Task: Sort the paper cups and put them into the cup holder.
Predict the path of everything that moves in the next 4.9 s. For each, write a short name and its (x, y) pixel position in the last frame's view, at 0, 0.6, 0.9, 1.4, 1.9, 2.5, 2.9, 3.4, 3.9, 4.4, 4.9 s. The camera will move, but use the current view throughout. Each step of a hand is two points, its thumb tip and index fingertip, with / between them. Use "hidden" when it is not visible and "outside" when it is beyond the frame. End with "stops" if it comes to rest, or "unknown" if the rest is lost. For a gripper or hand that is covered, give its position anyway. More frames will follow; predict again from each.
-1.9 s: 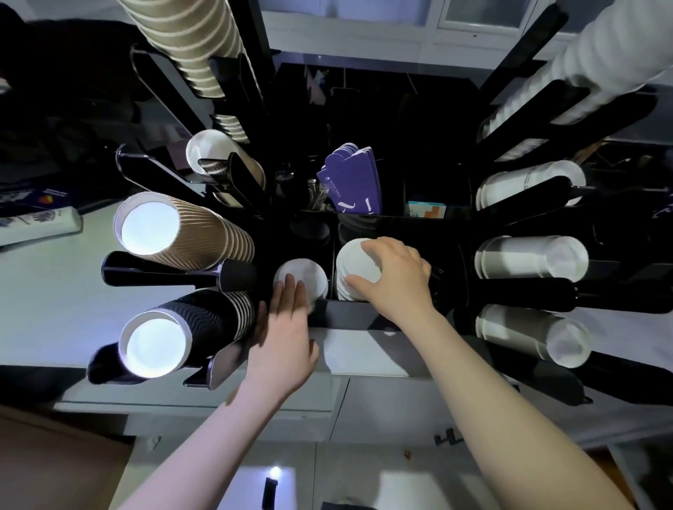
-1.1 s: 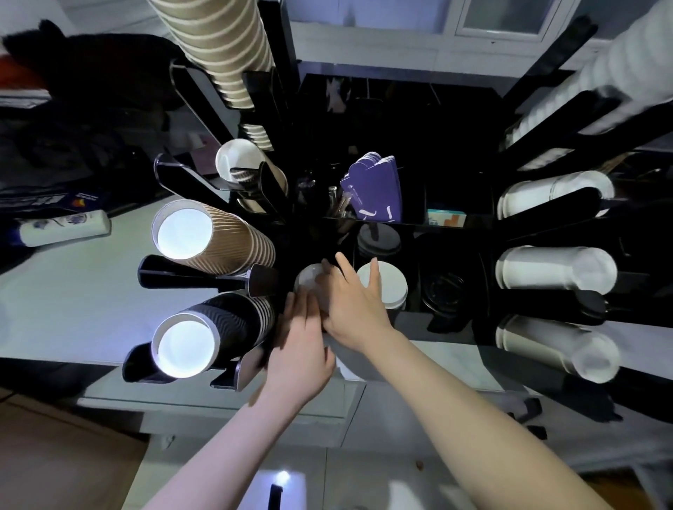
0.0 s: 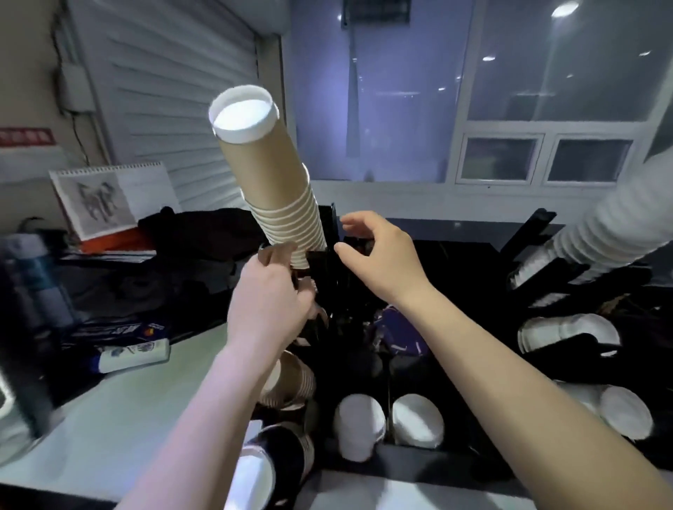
stack of brown paper cups: (263, 158) (280, 176) (275, 174) (224, 106) (228, 236) (273, 294) (289, 298) (285, 297) (285, 297) (285, 297) hidden
stack of brown paper cups: hidden hidden hidden hidden (274, 200) (274, 200) (274, 200) (282, 205) (278, 194) (232, 189) (268, 275)
left hand: (305, 278)/(294, 237) (304, 243)/(272, 190) (303, 245)/(277, 207) (253, 238)/(234, 171) (226, 245)/(197, 199) (287, 316)/(275, 260) (264, 309)/(282, 271) (287, 258)/(295, 241) (295, 239)/(287, 220) (264, 251)/(262, 215) (287, 317)/(271, 274)
right hand: (336, 246)/(339, 223) (268, 239)/(296, 175) (267, 231)/(296, 180) (222, 192)/(258, 129) (250, 297)/(265, 245) (326, 296)/(314, 265) (308, 252)/(326, 210) (304, 258)/(316, 234) (292, 254)/(316, 216) (263, 247)/(279, 186) (293, 308)/(295, 267)

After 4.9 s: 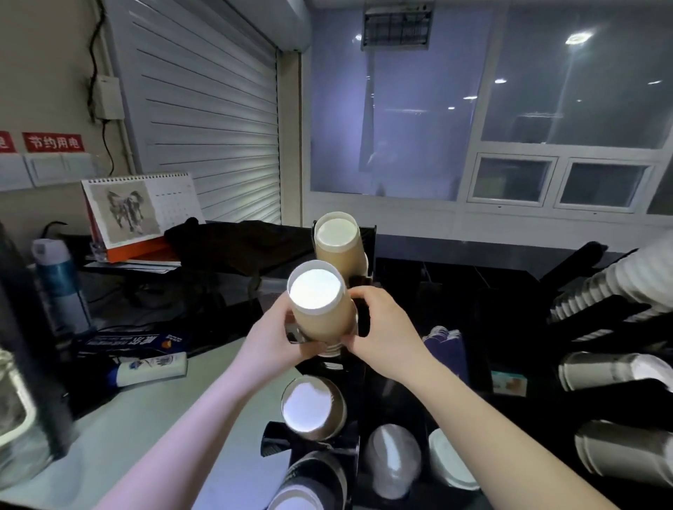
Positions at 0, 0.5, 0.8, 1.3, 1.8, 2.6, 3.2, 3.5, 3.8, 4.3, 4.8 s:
stack of brown paper cups: (321, 302) (323, 306) (323, 307) (322, 305) (327, 260) (323, 320) stops
brown paper cup: (340, 244) (340, 244) (340, 244) (340, 244) (338, 240) (336, 235) (339, 235) (341, 237) (341, 238) (334, 202) (321, 286)
left hand: (333, 344)/(315, 297) (336, 348)/(323, 297) (336, 352)/(313, 286) (334, 351)/(304, 294) (341, 322)/(327, 259) (330, 268)/(333, 235) (306, 280)/(297, 234) (347, 256)/(312, 200) (358, 242)/(337, 207) (349, 202)/(327, 166) (317, 310)/(313, 243)
right hand: (338, 335)/(340, 291) (310, 334)/(323, 270) (316, 345)/(323, 273) (316, 345)/(330, 286) (315, 310)/(339, 247) (337, 252)/(343, 211) (346, 268)/(357, 214) (332, 281)/(346, 251) (333, 281)/(367, 232) (330, 277)/(361, 235) (372, 279)/(376, 251)

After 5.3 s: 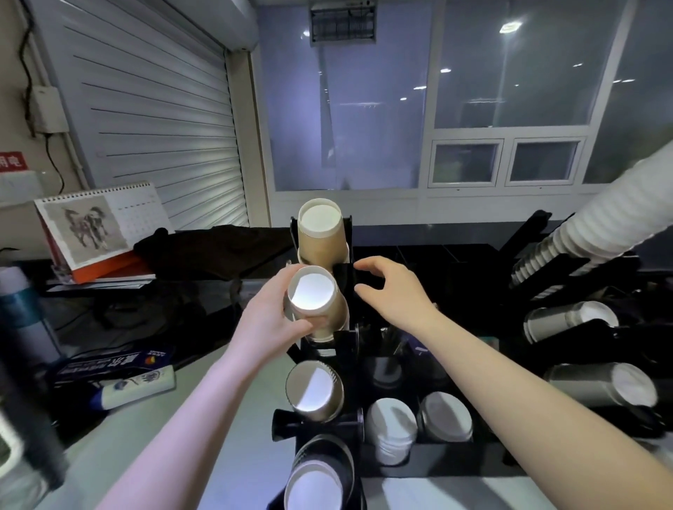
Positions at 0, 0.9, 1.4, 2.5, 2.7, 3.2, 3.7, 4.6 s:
brown paper cup: (317, 301) (287, 304) stops
stack of white paper cups: hidden outside outside outside outside outside outside (667, 292)
left hand: (327, 322)/(316, 267) (518, 272)/(522, 218) outside/(648, 172) (672, 240)/(605, 191) outside/(608, 191) outside outside (581, 314)/(595, 269)
right hand: (357, 286)/(352, 263) (594, 288)/(577, 259) outside (660, 216)/outside outside outside outside (659, 302)/(652, 252)

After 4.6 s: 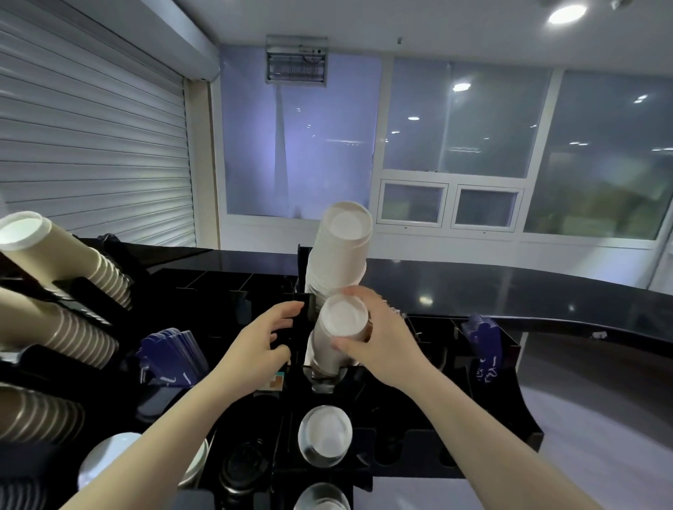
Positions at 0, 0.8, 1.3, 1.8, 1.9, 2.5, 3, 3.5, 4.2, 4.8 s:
stack of white paper cups: (339, 332) (328, 344) stops
stack of white paper cups: (341, 246) (332, 242) (316, 236) (325, 224) (320, 204) (291, 266) (309, 371) (312, 414) (317, 423) (324, 435)
left hand: (279, 351)/(305, 304) (304, 299)/(294, 261) (331, 292)/(319, 242) (332, 287)/(320, 238) (330, 275)/(316, 226) (298, 346)/(294, 285) (304, 425)/(301, 356) (250, 435)/(256, 381) (245, 427)/(254, 383) (269, 396)/(283, 362)
right hand: (330, 342)/(338, 291) (334, 293)/(355, 250) (321, 300)/(342, 257) (318, 292)/(331, 248) (319, 278)/(330, 228) (305, 305)/(318, 235) (309, 382)/(335, 303) (329, 411)/(366, 349) (319, 451)/(321, 376) (329, 409)/(327, 380)

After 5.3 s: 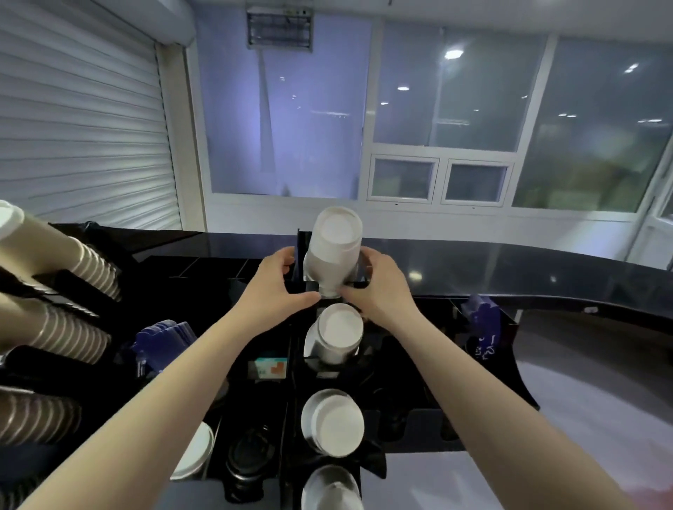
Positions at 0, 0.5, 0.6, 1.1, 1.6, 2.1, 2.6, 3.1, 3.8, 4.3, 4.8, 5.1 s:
short stack of white paper cups: (333, 245) (331, 246) (330, 246) (341, 233) (331, 293) (350, 486) outside outside stops
left hand: (319, 296)/(296, 250) (325, 296)/(320, 262) (322, 297)/(316, 260) (339, 285)/(327, 236) (300, 328)/(301, 292) (275, 476)/(279, 428) (234, 502)/(249, 466) (233, 488)/(249, 459) (300, 309)/(283, 272) (325, 276)/(313, 251) (322, 260)/(314, 241) (331, 254)/(324, 230)
right hand: (337, 287)/(349, 260) (319, 289)/(342, 260) (318, 289)/(341, 260) (328, 275)/(347, 256) (301, 347)/(320, 292) outside/(385, 445) outside/(351, 479) outside/(362, 471) (351, 295)/(365, 269) (329, 286)/(343, 254) (324, 279)/(343, 248) (328, 270)/(350, 243)

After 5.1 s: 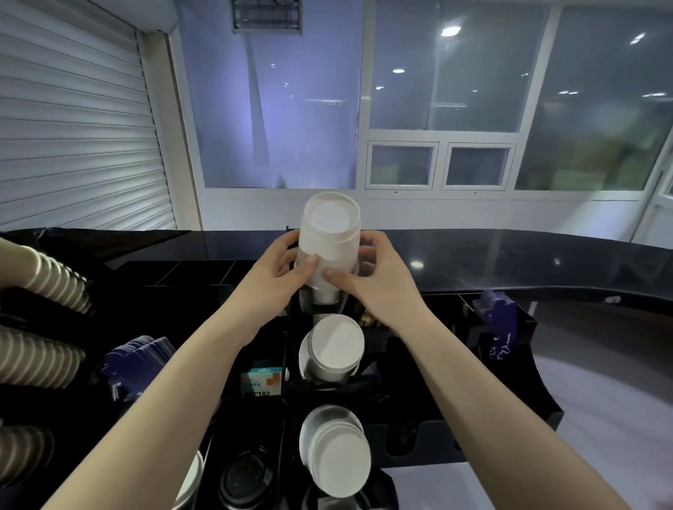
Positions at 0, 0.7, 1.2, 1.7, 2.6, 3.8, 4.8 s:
white paper cup: (329, 240) (266, 458) outside outside outside hidden hidden
white paper cup: hidden (316, 268) (316, 268) (316, 268) (316, 268) (321, 259) (324, 249)
left hand: (323, 256)/(316, 227) (259, 495)/(253, 407) outside/(237, 502) outside (238, 488)/(248, 453) (321, 299)/(313, 256) (326, 290)/(313, 238)
right hand: (321, 274)/(346, 241) (286, 481)/(321, 355) outside outside (330, 475)/(328, 438) (313, 291)/(333, 235) (310, 285)/(333, 238)

